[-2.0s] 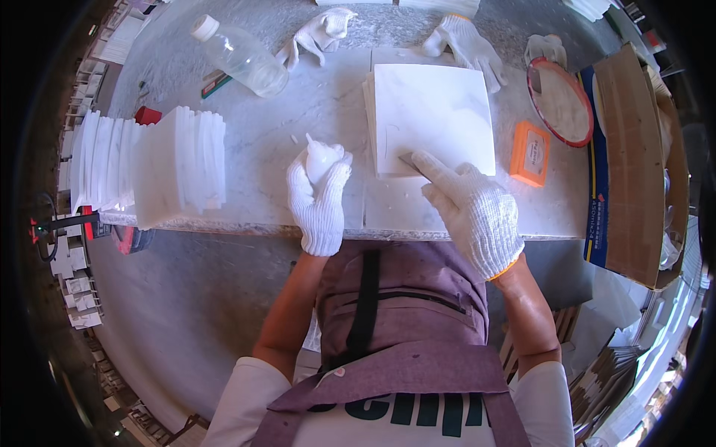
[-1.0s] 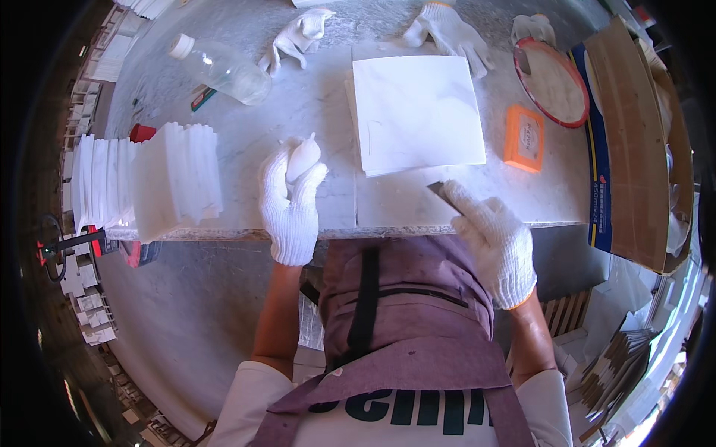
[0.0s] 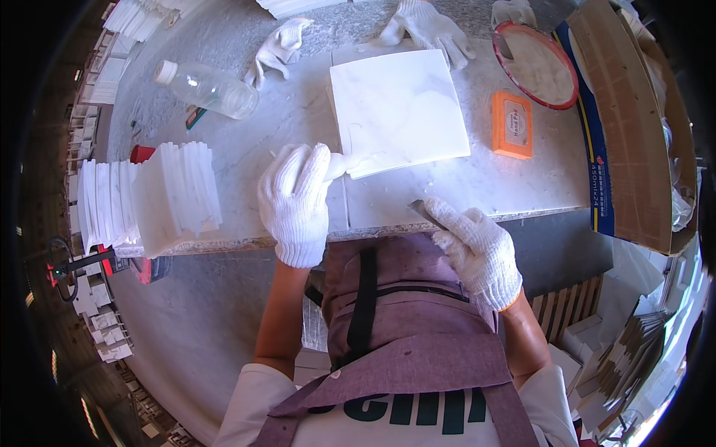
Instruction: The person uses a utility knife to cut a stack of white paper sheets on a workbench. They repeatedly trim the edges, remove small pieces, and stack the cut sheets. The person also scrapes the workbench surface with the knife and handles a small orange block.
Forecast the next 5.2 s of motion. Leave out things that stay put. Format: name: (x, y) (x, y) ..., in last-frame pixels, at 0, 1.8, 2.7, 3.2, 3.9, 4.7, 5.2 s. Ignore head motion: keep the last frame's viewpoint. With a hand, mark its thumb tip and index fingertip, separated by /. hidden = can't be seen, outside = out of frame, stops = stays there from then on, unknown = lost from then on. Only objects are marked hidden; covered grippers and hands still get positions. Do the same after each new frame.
small white squeeze bottle: (333, 167) (338, 165) (292, 170) (296, 170) (299, 167) stops
long metal knife blade: (426, 212) (430, 209) (537, 89) (519, 72) (496, 73) (377, 130) (373, 136)
left hand: (322, 175)/(323, 149) (323, 175)/(327, 149) (305, 175)/(280, 158) (308, 176)/(283, 160) (312, 172)/(288, 156) (319, 171)/(288, 157) (318, 170)/(289, 157)
right hand: (438, 237)/(434, 204) (442, 234)/(440, 197) (550, 110)/(546, 87) (528, 77)/(526, 70) (516, 88)/(505, 68) (397, 143)/(379, 119) (392, 148)/(373, 126)

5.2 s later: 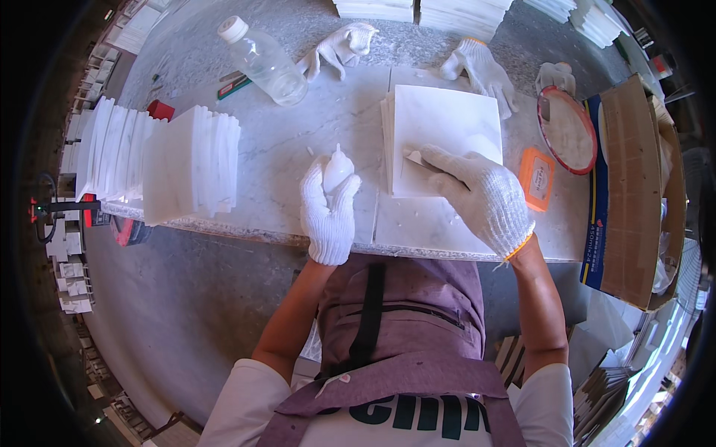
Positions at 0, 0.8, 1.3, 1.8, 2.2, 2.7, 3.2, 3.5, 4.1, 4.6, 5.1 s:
small white squeeze bottle: (337, 169) (337, 168) (338, 167) (345, 167) (363, 157) (367, 154) (368, 153) (369, 153) (352, 150) (283, 131) (284, 139)
long metal knife blade: (424, 162) (419, 153) (411, 150) (485, 166) (467, 170) (466, 168) (467, 168) (467, 168) (476, 168) (496, 240) (468, 230)
left hand: (351, 179)/(325, 158) (346, 178)/(323, 157) (346, 178)/(321, 158) (342, 179)/(327, 154) (344, 167)/(346, 139) (342, 163)/(353, 135) (341, 162)/(355, 134) (341, 161)/(356, 134) (341, 162)/(331, 132) (295, 138)/(281, 123) (297, 147)/(271, 128)
right hand: (440, 178)/(426, 153) (436, 168)/(422, 145) (433, 164)/(419, 146) (495, 191)/(489, 164) (476, 194)/(477, 164) (473, 192)/(476, 164) (473, 193)/(475, 164) (472, 194)/(475, 164) (487, 192)/(486, 163) (500, 258)/(485, 241) (479, 251)/(471, 237)

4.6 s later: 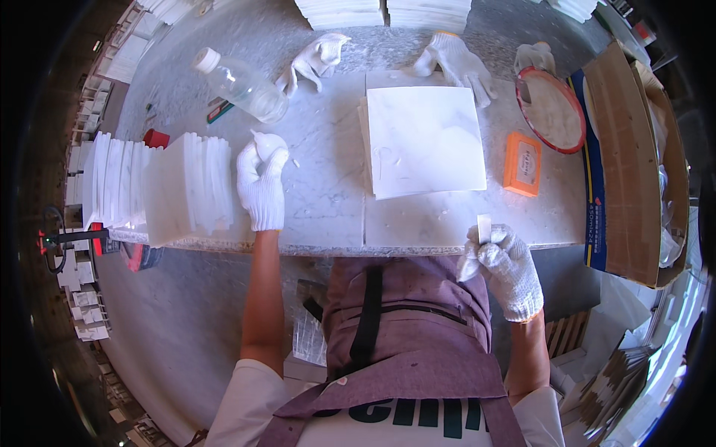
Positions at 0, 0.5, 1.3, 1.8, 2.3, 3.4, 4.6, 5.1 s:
small white squeeze bottle: (270, 146) (272, 154) (259, 164) (269, 152) stops
long metal knife blade: (484, 230) (457, 224) (460, 207) (463, 205) (457, 197) (462, 157) (450, 174) (451, 173)
left hand: (283, 152)/(268, 139) (285, 161)/(260, 145) (273, 168)/(263, 160) (282, 162)/(270, 150) (284, 162)/(269, 148) (398, 214)/(398, 195) (393, 129)/(384, 111) (428, 115)/(432, 101)
right hand: (488, 248)/(474, 233) (468, 244)/(462, 230) (467, 234)/(460, 215) (470, 233)/(468, 203) (466, 229)/(470, 193) (475, 186)/(474, 156) (465, 201)/(465, 168) (465, 204)/(464, 169)

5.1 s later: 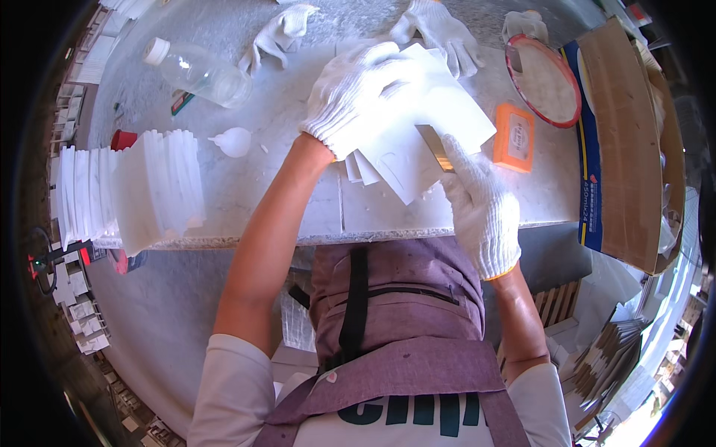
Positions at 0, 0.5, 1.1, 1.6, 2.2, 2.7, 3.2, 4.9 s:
long metal knife blade: (435, 149) (428, 155) (425, 151) (437, 155) (404, 156) (390, 165) (421, 147) (372, 141)
left hand: (408, 85)/(412, 70) (405, 85)/(407, 70) (402, 84)/(404, 69) (400, 83)/(403, 68) (405, 83)/(405, 68) (403, 83)/(405, 69) (401, 79)/(401, 63) (409, 81)/(415, 55)
right hand: (452, 183)/(451, 144) (443, 186)/(446, 149) (441, 187)/(442, 147) (443, 196)/(443, 153) (429, 190)/(416, 149) (422, 191)/(403, 151) (451, 176)/(439, 133) (421, 149)/(384, 129)

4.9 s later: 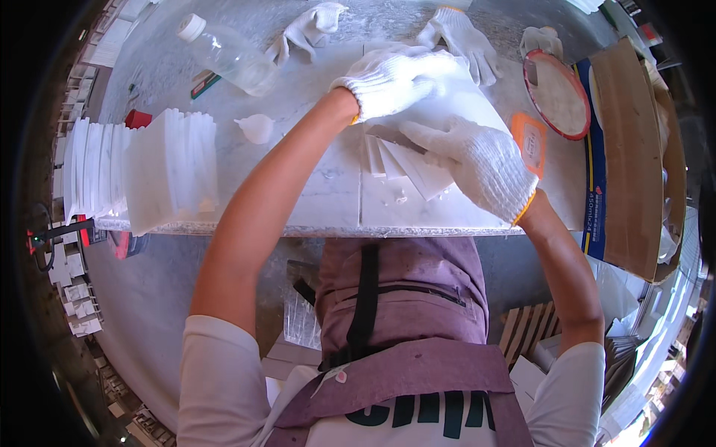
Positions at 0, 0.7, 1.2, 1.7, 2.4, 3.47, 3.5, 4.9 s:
square white marble tile: (439, 114) (439, 113) (437, 121) (438, 115) (441, 115) (438, 119) (439, 117) (422, 106)
long metal knife blade: (396, 139) (396, 136) (397, 160) (411, 141) (413, 137) (434, 153) (440, 142) (495, 182)
left hand: (433, 84)/(440, 60) (433, 81)/(443, 61) (431, 83)/(441, 62) (432, 81)/(439, 62) (432, 80)/(440, 61) (428, 80)/(438, 60) (428, 80)/(437, 59) (404, 178)/(396, 138)
right hand: (442, 150)/(409, 128) (430, 155)/(393, 129) (438, 167)/(408, 148) (453, 162)/(424, 131) (437, 150)/(409, 130) (468, 172)/(449, 137) (471, 170)/(451, 135) (487, 223)/(502, 183)

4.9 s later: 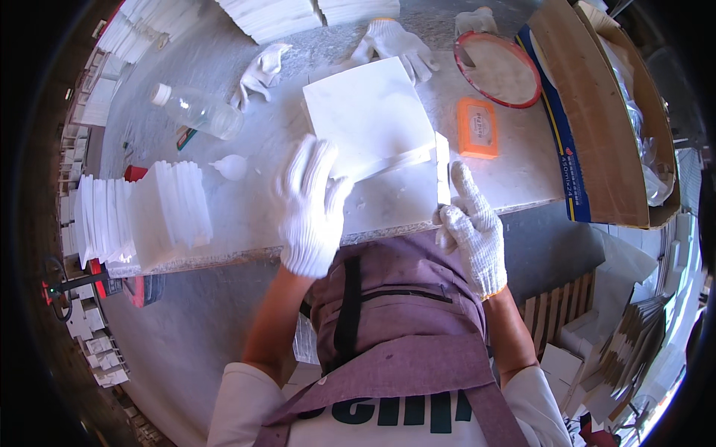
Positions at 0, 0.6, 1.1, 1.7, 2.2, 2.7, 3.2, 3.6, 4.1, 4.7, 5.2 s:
long metal knife blade: (443, 170) (368, 193) (421, 228) (422, 229) (414, 227) (418, 224) (419, 219) (424, 214) (420, 224) stops
dark metal knife blade: (465, 57) (465, 57) (458, 122) (442, 206) (435, 202) (435, 199) (417, 216) (410, 227) (409, 241) (431, 200) (409, 215)
left hand: (354, 186)/(335, 152) (387, 220)/(399, 216) (412, 259)/(417, 249) (417, 250)/(421, 245) (408, 243)/(408, 244) (410, 241)/(412, 241) (408, 240)/(409, 242) (410, 243)/(410, 241) (408, 246)/(408, 247) stops
right hand: (442, 211)/(454, 170) (494, 138)/(489, 112) (466, 51)/(465, 45) (464, 220)/(469, 212) (451, 230)/(448, 203) (443, 231)/(440, 206) (436, 236)/(432, 211) (433, 250)/(426, 225) (436, 262)/(424, 239) (449, 235)/(440, 217) (442, 243)/(432, 226)

